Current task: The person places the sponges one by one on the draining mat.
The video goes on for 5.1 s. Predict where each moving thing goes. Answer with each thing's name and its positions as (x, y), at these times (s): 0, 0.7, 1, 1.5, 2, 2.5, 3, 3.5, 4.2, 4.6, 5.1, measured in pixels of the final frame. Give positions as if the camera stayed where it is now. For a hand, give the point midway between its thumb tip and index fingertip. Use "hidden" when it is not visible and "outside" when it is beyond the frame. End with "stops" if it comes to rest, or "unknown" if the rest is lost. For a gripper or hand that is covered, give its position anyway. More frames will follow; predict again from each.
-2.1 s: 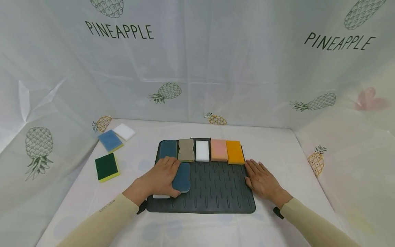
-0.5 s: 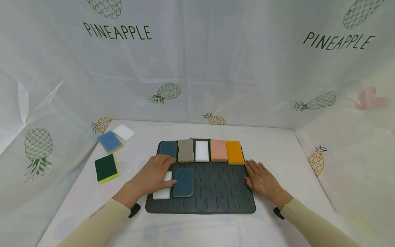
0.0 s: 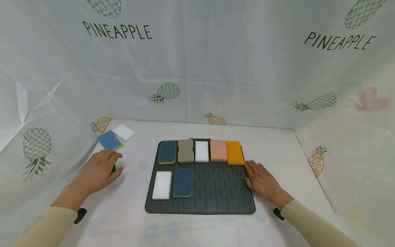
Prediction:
green and yellow sponge: (113, 169) (106, 169) (106, 169) (106, 169) (107, 167) (140, 159) (183, 165) (206, 177) (205, 183) stops
left hand: (119, 165) (102, 169) (100, 170) (100, 169) (101, 170) (134, 162) (179, 167) (205, 178) (206, 184) stops

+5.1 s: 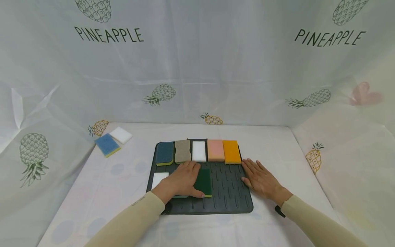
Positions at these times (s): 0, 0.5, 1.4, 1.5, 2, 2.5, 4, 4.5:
light blue and yellow sponge: (107, 145) (107, 145) (111, 145) (112, 145) (109, 144) (108, 142) (175, 151) (220, 175)
left hand: (203, 182) (183, 157) (108, 142) (107, 143) (102, 147) (100, 143) (172, 152) (220, 176)

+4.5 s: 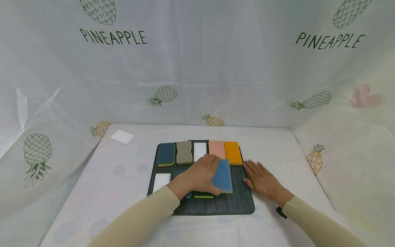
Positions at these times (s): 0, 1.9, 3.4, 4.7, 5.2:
left hand: (222, 177) (224, 186) (122, 134) (117, 136) (121, 136)

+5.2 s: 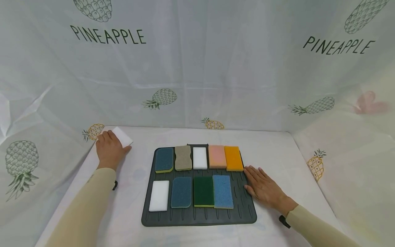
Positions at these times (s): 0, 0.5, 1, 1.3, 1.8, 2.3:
white rectangular sponge: (121, 138) (128, 138) (158, 138) (193, 154) (239, 186) (244, 193)
left hand: (116, 141) (122, 140) (154, 140) (190, 155) (238, 186) (245, 194)

